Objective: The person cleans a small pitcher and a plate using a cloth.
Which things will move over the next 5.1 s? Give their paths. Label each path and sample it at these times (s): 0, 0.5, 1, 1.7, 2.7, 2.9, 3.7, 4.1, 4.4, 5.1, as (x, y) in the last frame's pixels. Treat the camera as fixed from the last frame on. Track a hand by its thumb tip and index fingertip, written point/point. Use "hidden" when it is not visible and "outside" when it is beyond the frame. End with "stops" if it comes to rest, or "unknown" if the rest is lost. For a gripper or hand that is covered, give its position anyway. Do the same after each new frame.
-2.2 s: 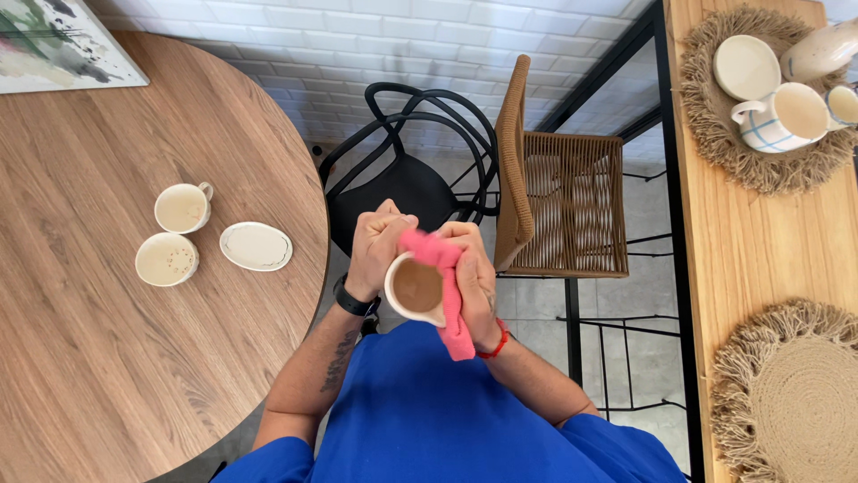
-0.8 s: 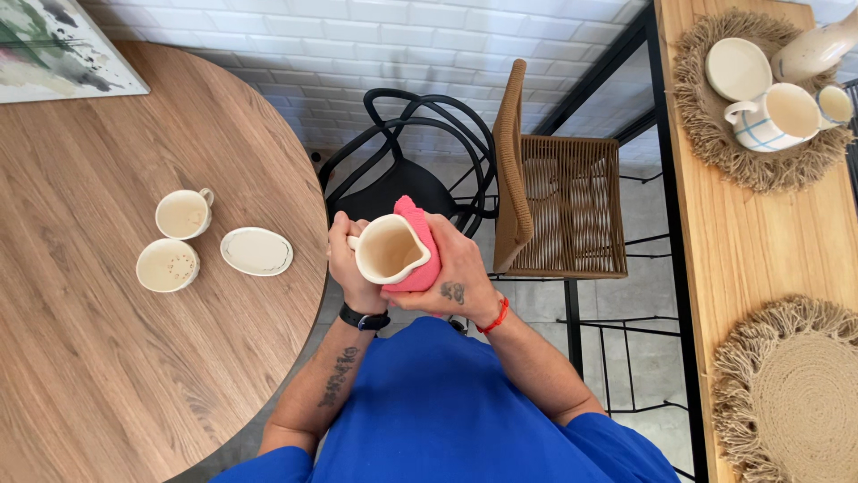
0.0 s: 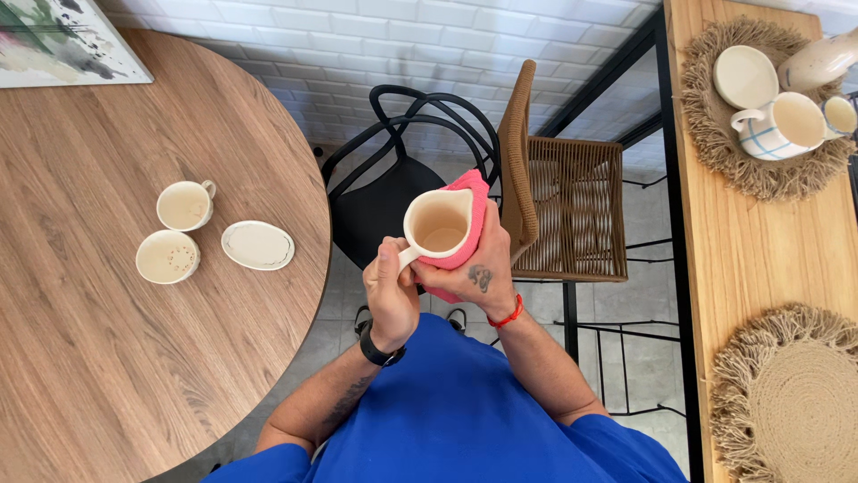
small white textured pitcher: (440, 228) (425, 254) (415, 275) (440, 276) (451, 303) (435, 294) (408, 294) (410, 276) (412, 252) (431, 248)
pink cloth: (472, 225) (453, 268) (465, 223) (455, 260) (465, 258) (465, 252) (429, 285) (423, 271) (440, 258) (474, 214)
left hand: (381, 244)/(400, 288) (360, 209)/(361, 262) (391, 233)/(377, 258) (442, 298)/(420, 310) (441, 306)/(413, 314) (420, 270)/(404, 285) (404, 240)/(396, 261) (404, 241)/(384, 266) (428, 262)/(411, 291) (464, 300)/(440, 314)
right hand: (416, 263)/(461, 203) (414, 299)/(423, 233) (472, 242)/(438, 212) (442, 234)/(432, 256) (445, 245)/(434, 239) (464, 242)/(453, 253) (425, 319)/(410, 258) (427, 288)/(414, 227) (438, 278)/(442, 202) (455, 247)/(459, 241)

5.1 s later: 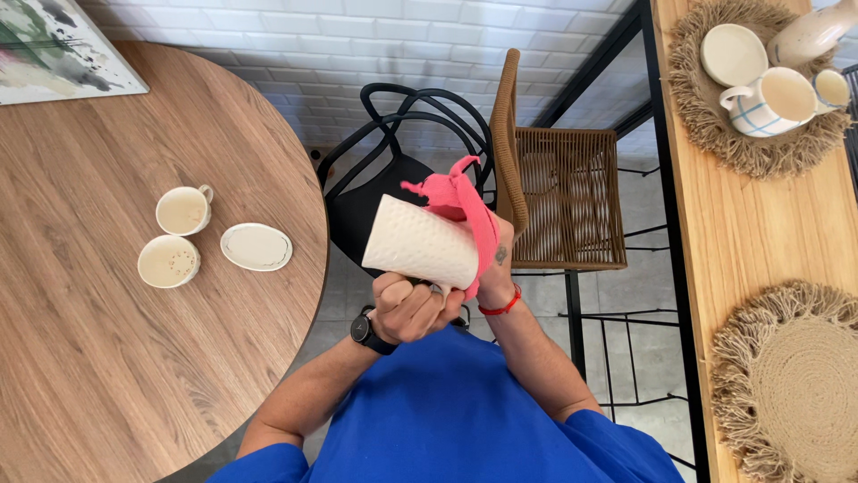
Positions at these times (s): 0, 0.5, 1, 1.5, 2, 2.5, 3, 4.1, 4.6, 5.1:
small white textured pitcher: (420, 243) (411, 233) (406, 230) (409, 231) (407, 244) (401, 242) (407, 245) hidden (391, 240) (451, 245)
pink cloth: (463, 208) (460, 222) (460, 233) (465, 255) (472, 239) (468, 235) (474, 231) (422, 242) (439, 239) (502, 236)
left hand: (454, 293)/(431, 308) (439, 283)/(416, 293) (417, 259)/(393, 289) (410, 257)/(387, 287) (422, 288)/(403, 307) (413, 281)/(396, 304) (422, 285)/(406, 307) (411, 251)/(399, 285) (428, 279)/(400, 303) (460, 287)/(431, 301)
right hand: (445, 241)/(450, 236) (424, 254)/(429, 252) (443, 242)/(453, 253) (455, 259)/(454, 245) (444, 253)/(443, 247) (452, 258)/(458, 254) (439, 244)/(446, 238) (402, 278)/(409, 253) (416, 227)/(393, 230) (441, 237)/(425, 225)

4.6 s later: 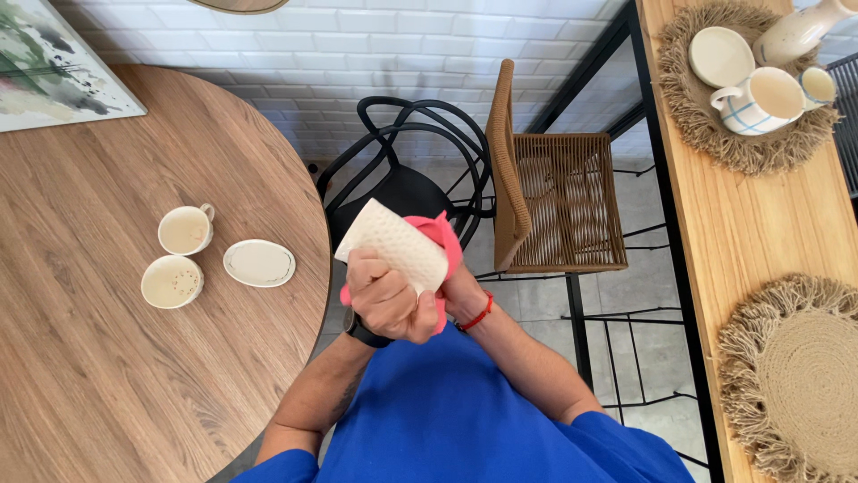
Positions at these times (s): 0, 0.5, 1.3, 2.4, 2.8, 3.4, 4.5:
small white textured pitcher: (393, 247) (452, 249) (708, 255) outside stops
pink cloth: (440, 244) (502, 238) (615, 337) (684, 383) (660, 369) (633, 358) (458, 315)
left hand: (431, 284)/(404, 310) (462, 290)/(434, 306) (654, 253)/(618, 265) outside/(845, 365) outside/(852, 367) (796, 346)/(767, 344) (443, 328)/(428, 330)
right hand: (417, 233)/(393, 236) (441, 241)/(425, 231) (618, 309)/(630, 290) (679, 366)/(674, 391) (652, 353)/(654, 373) (629, 352)/(624, 363) (450, 341)/(464, 332)

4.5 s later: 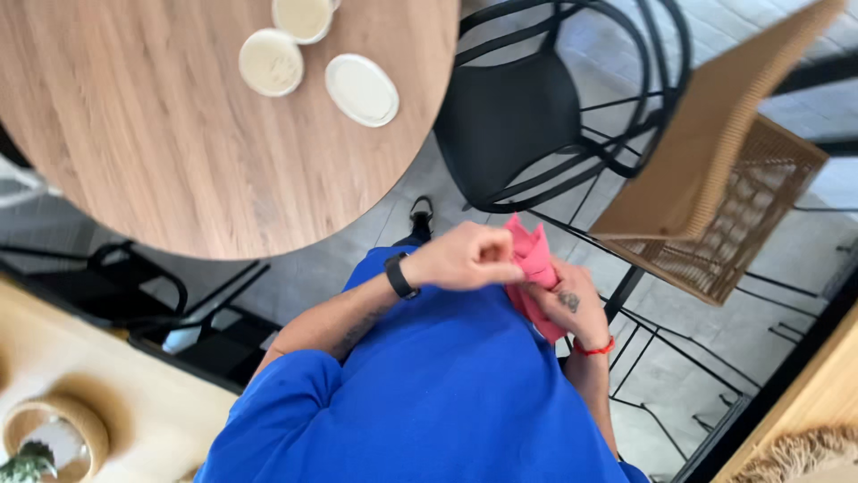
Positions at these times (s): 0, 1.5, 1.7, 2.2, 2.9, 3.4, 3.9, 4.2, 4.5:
pink cloth: (532, 266) (483, 202) (487, 199) (476, 157) (537, 159) (585, 176) (524, 214) (557, 192) (577, 200)
white oval plate: (362, 90) (373, 101) (375, 103) (417, 133) (499, 162) (555, 193) (551, 149) (540, 179) (574, 161)
left hand: (521, 282)/(503, 272) (360, 121)/(361, 128) (362, 124)/(362, 131) (394, 143)/(393, 147) (480, 178)/(509, 150) (541, 159)/(573, 159) (505, 136)/(563, 131) (502, 153)/(554, 151) (510, 161)/(537, 171)
right hand: (510, 285)/(527, 284) (472, 213)/(498, 227) (481, 203)/(500, 213) (476, 147)/(474, 160) (538, 187)/(542, 162) (513, 191)/(538, 156) (514, 264)/(512, 211) (534, 240)/(556, 184) (531, 238)/(578, 179)

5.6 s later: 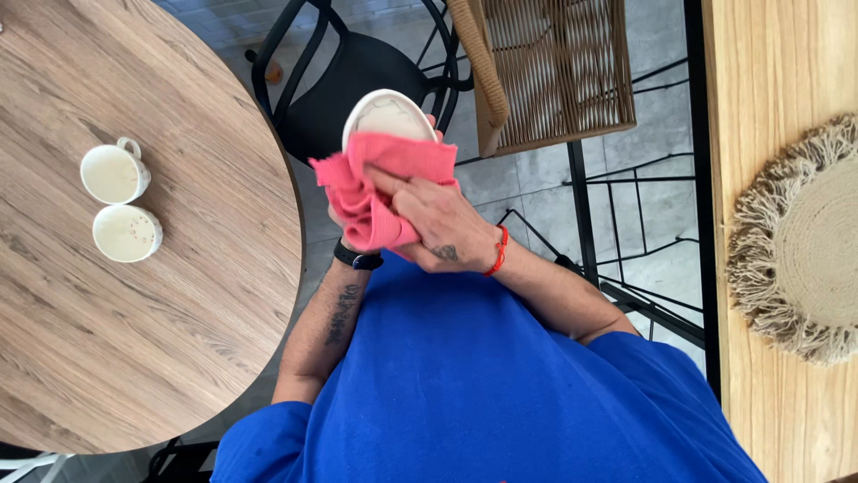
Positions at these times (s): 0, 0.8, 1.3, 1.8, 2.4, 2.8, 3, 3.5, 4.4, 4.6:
pink cloth: (379, 185) (404, 176) (394, 205) (386, 177) (384, 170) (380, 184) (388, 158) (402, 181) (586, 255) (625, 283)
white oval plate: (391, 145) (368, 157) (367, 139) (383, 130) (386, 122) (382, 126) (392, 157) (398, 175) (498, 118) (556, 108)
left hand: (326, 178)/(353, 137) (322, 167)/(351, 113) (320, 138)/(353, 99) (339, 148)/(385, 110) (342, 143)/(378, 104) (336, 144)/(368, 105) (343, 154)/(372, 116) (353, 169)/(392, 139) (506, 102)/(551, 79) (592, 100)/(603, 62)
right hand: (382, 237)/(395, 222) (409, 209)/(404, 155) (407, 251)/(384, 207) (389, 228)/(377, 195) (374, 239)/(359, 152) (375, 251)/(360, 174) (374, 202)/(373, 133) (398, 232)/(411, 161) (596, 263)/(594, 229) (642, 279)/(624, 278)

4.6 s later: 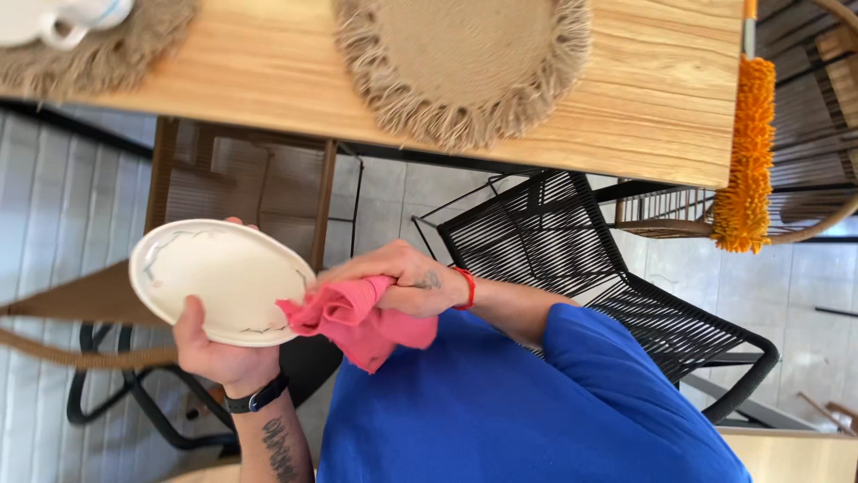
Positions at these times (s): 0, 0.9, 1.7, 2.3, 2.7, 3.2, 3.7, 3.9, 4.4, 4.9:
pink cloth: (359, 315) (475, 195) (460, 197) (433, 167) (405, 138) (404, 129) (398, 140) (398, 142) (406, 147) (413, 213)
white oval plate: (223, 282) (400, 64) (413, 27) stops
left hand: (186, 298)/(180, 251) (387, 32)/(370, 20) (414, 25)/outside (451, 169)/(466, 158) (487, 150)/(485, 95) (484, 115)/(478, 115) (477, 159)/(488, 101) (476, 162)/(487, 106) (468, 170)/(475, 107) (380, 207)/(377, 199)
right hand: (357, 302)/(358, 310) (430, 168)/(437, 174) (431, 168)/(430, 173) (538, 87)/(551, 78) (540, 82)/(542, 100) (572, 55)/(558, 65) (506, 125)/(501, 145) (541, 79)/(534, 90) (505, 89)/(516, 68) (401, 228)/(391, 209)

